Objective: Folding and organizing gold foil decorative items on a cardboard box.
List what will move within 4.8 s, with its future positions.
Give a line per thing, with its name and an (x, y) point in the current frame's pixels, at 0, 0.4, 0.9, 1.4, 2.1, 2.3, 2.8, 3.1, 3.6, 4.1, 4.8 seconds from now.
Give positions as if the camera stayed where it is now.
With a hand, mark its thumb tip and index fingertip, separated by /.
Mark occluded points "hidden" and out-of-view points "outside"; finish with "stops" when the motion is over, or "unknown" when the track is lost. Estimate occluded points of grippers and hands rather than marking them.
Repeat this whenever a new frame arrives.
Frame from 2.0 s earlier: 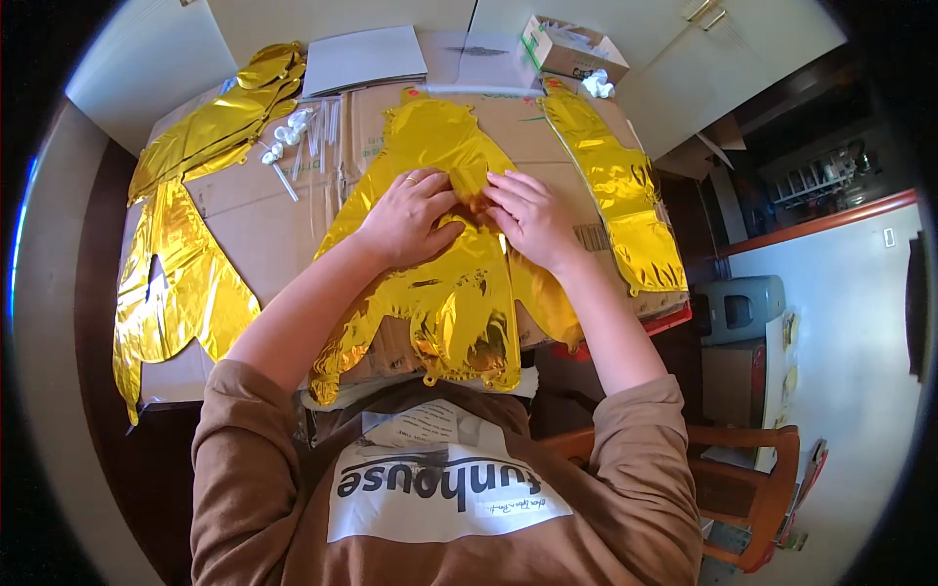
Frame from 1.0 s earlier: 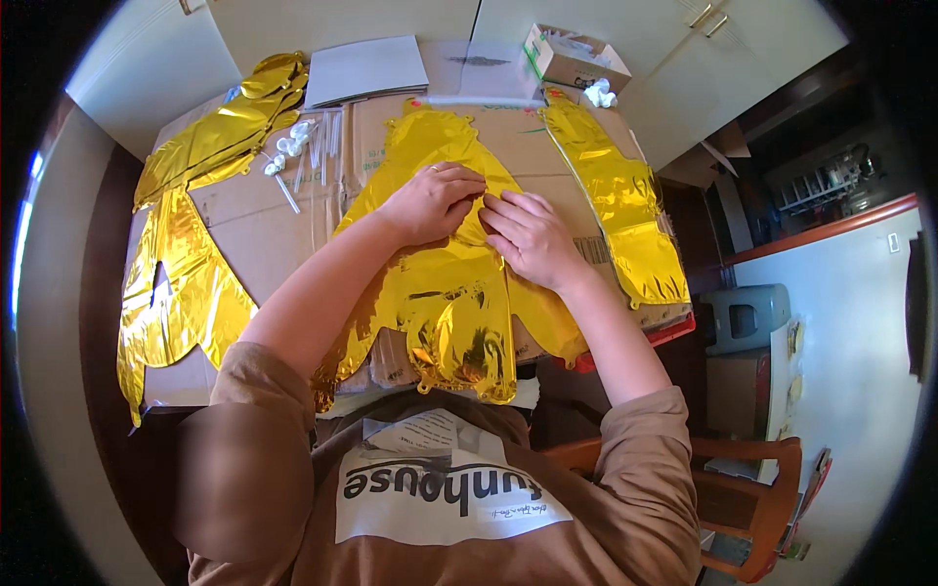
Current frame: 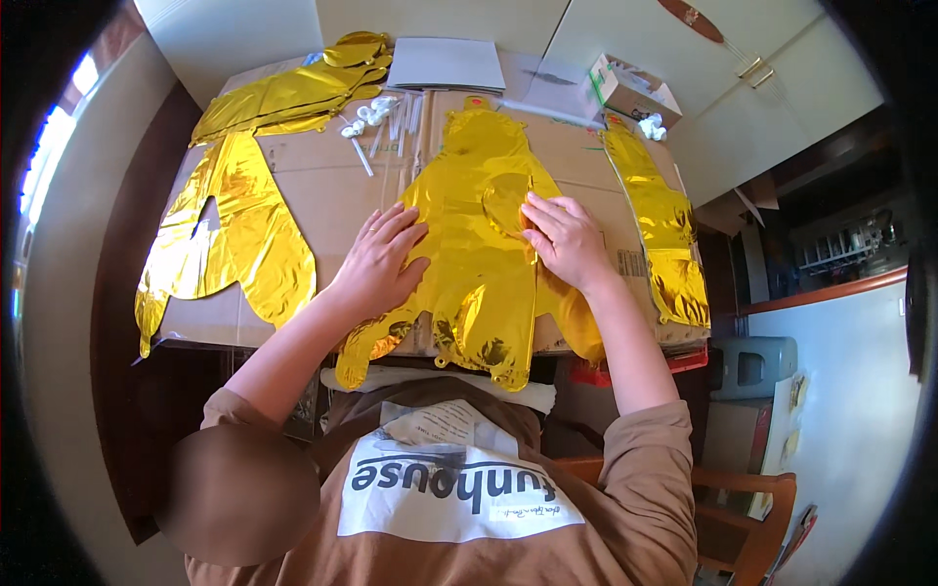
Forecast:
gold foil letter balloon bundle: (475, 237) (478, 243) (483, 247) (482, 242) (500, 249) (505, 245) (488, 245) (489, 243) (492, 242) (490, 240) (484, 248)
left hand: (421, 261)/(421, 226) (419, 259)/(421, 224) (457, 248)/(462, 214) (509, 291)/(521, 224) (502, 302)/(516, 227) (502, 300)/(517, 226) (483, 287)/(505, 224) (483, 286)/(502, 223) (472, 287)/(501, 223) (481, 284)/(496, 219) (515, 206)/(529, 195)
right hand: (529, 234)/(527, 208) (531, 231)/(529, 206) (529, 230)/(527, 205) (527, 231)/(526, 207) (602, 314)/(631, 310) (599, 312)/(620, 311) (555, 289)/(546, 271) (531, 256)/(537, 226) (537, 253)/(533, 225) (539, 248)/(527, 225) (532, 253)/(526, 227)

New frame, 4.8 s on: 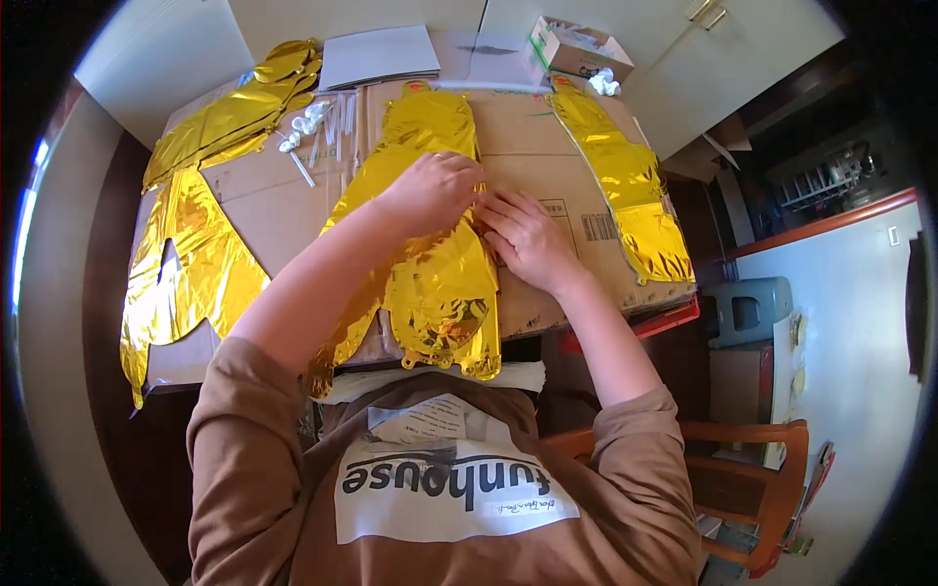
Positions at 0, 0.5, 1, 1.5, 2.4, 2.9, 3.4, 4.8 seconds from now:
gold foil letter balloon bundle: (440, 237) (441, 236) (439, 233) (418, 244) (434, 240) (436, 235) (435, 235) (433, 219)
left hand: (464, 188)/(477, 174) (467, 184)/(477, 160) (470, 181)/(477, 159) (341, 285)/(339, 285) (417, 333)/(420, 306) (410, 275)/(408, 227) (382, 214)/(386, 178) (392, 197)/(388, 161)
right hand: (491, 234)/(479, 207) (496, 313)/(482, 275) (499, 274)/(491, 238) (491, 286)/(481, 253) (508, 290)/(484, 260) (466, 295)/(455, 275) (410, 339)/(401, 308) (386, 86)/(387, 76)

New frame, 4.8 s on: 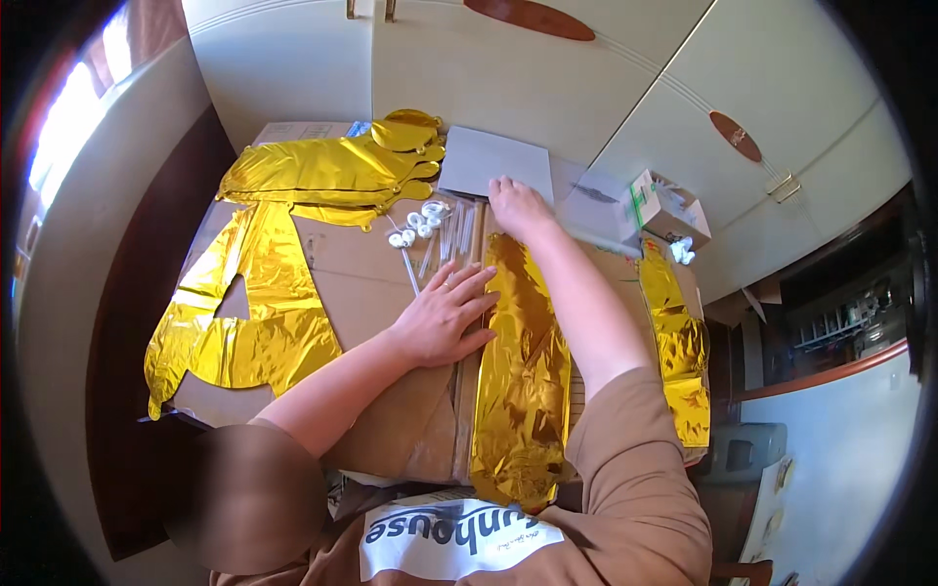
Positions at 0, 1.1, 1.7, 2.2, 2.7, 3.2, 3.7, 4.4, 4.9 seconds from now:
gold foil letter balloon bundle: (522, 366) (528, 464) stops
FALL printed card with white back: (497, 163) (422, 481) (459, 477) (462, 485) (459, 485) (447, 486) (439, 497) (438, 572) (430, 546)
left hand: (490, 333)/(495, 295) (346, 462)/(371, 440) (337, 482)/(332, 486) (401, 455)/(409, 436) (409, 453)/(410, 444) (382, 452)/(403, 448) (399, 476)/(417, 476) (446, 515)/(458, 506) (420, 513)/(426, 507)
right hand: (497, 199)/(499, 187) (515, 478)/(505, 463) (549, 460)/(536, 451) (550, 456)/(539, 445) (535, 462)/(524, 450) (529, 461)/(518, 452) (524, 468)/(514, 456) (467, 534)/(463, 536) (457, 517)/(467, 516)

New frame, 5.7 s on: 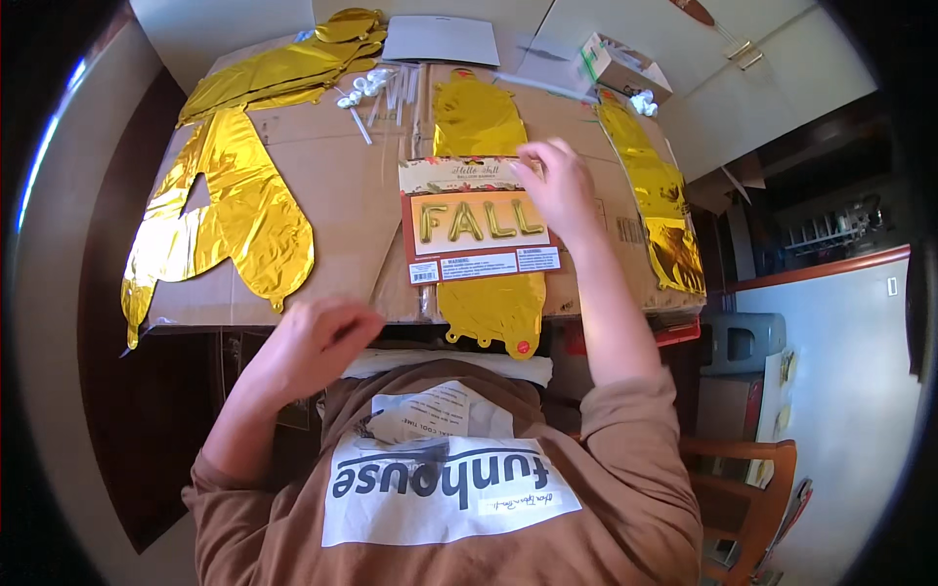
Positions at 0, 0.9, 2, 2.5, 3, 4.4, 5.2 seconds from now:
gold foil letter balloon bundle: (484, 205) (540, 262) (539, 230) (501, 297) (522, 294) (521, 265) (587, 235)
FALL printed card with white back: (478, 218) (513, 263) (503, 234) (490, 264) (499, 268) (506, 269) (559, 193)
left hand: (373, 330)/(368, 324) (466, 260)/(486, 229) (420, 211)/(420, 180) (441, 292)/(441, 269) (469, 332)/(472, 300) (455, 336)/(472, 321) (470, 194)/(500, 184)
right hand: (512, 165)/(522, 153) (550, 342)/(569, 313) (524, 296)/(527, 296) (546, 293)/(556, 280) (554, 313)/(557, 278) (555, 332)/(559, 298) (636, 234)/(637, 211)

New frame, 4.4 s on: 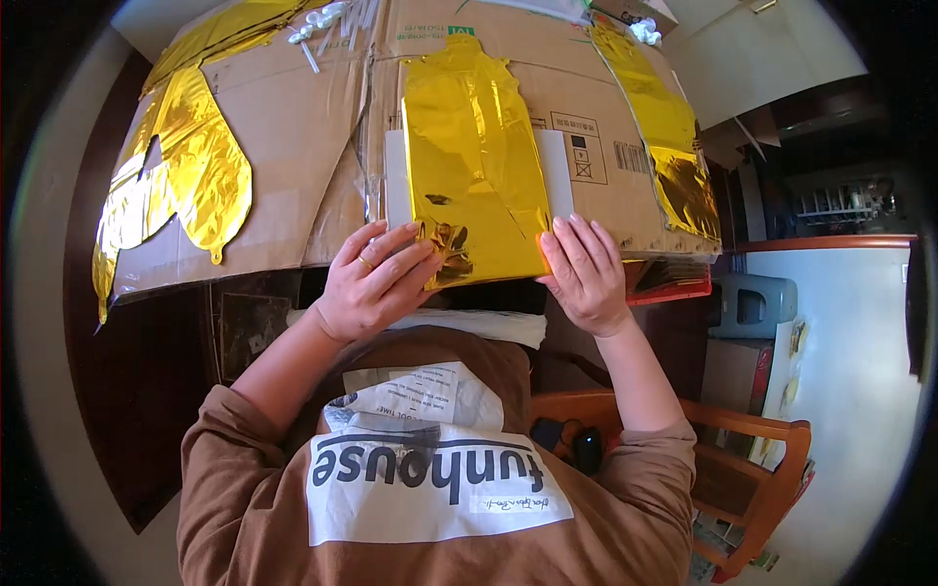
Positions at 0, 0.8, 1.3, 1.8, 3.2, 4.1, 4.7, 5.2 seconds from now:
gold foil letter balloon bundle: (472, 173) (519, 70) (491, 95) (489, 97) (500, 105) (504, 99) stops
FALL printed card with white back: (478, 198) (519, 77) (487, 118) (487, 124) stops
left hand: (419, 280)/(434, 260) (402, 90)/(432, 67) (407, 178)/(430, 162) (404, 189)/(432, 165) (509, 50)/(520, 31) (499, 136)/(501, 90) (498, 151)/(484, 90) (500, 151)/(492, 90)
right hand: (542, 275)/(545, 233) (636, 140)/(635, 108) (548, 200)/(550, 170) (420, 245)/(435, 175) (421, 244)/(432, 178) (474, 228)/(485, 184) (521, 250)/(542, 197) (558, 108)/(576, 99)

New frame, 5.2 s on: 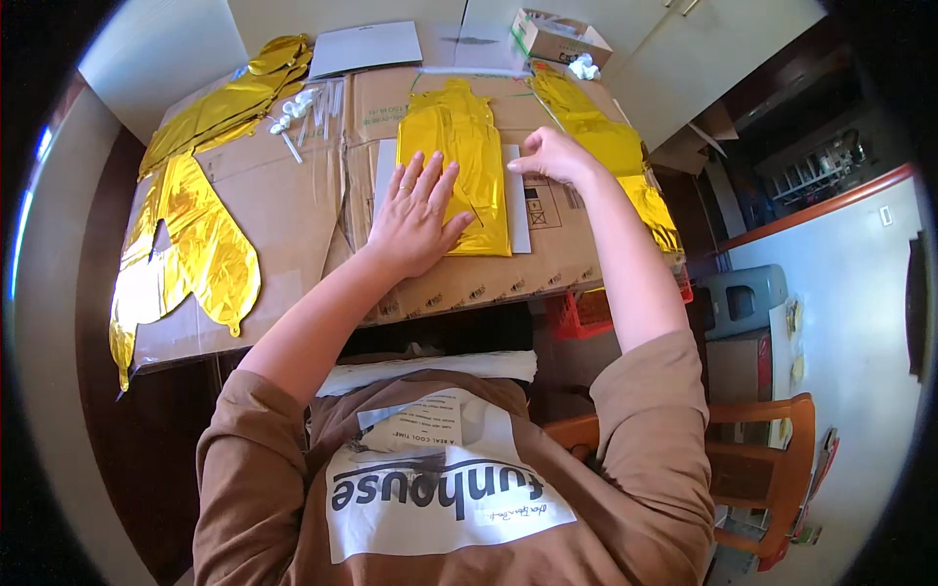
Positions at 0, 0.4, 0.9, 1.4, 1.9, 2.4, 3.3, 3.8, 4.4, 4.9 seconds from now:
gold foil letter balloon bundle: (456, 167) (455, 167) (446, 166) (457, 168) (458, 183) (453, 193) (455, 193) (469, 205) (447, 289) (445, 319)
FALL printed card with white back: (453, 195) (452, 192) (571, 90) (550, 343) (464, 247) (457, 251) (464, 258) (470, 266) (452, 353) (447, 382)
left hand: (464, 215)/(450, 162) (467, 218)/(452, 164) (463, 220)/(450, 173) (465, 214)/(452, 174) (465, 230)/(457, 187) (414, 261)/(421, 228) (416, 277)/(420, 238) (422, 282)/(425, 244) (374, 339)/(385, 338) (403, 346)/(408, 333)
right hand: (511, 165)/(527, 151) (508, 160)/(516, 166) (636, 95)/(643, 95) (608, 283)/(609, 284) (526, 205)/(535, 201) (484, 287)/(505, 230) (440, 307)/(446, 245) (537, 285)/(573, 264) (514, 367)/(535, 326) (510, 332)/(519, 293)

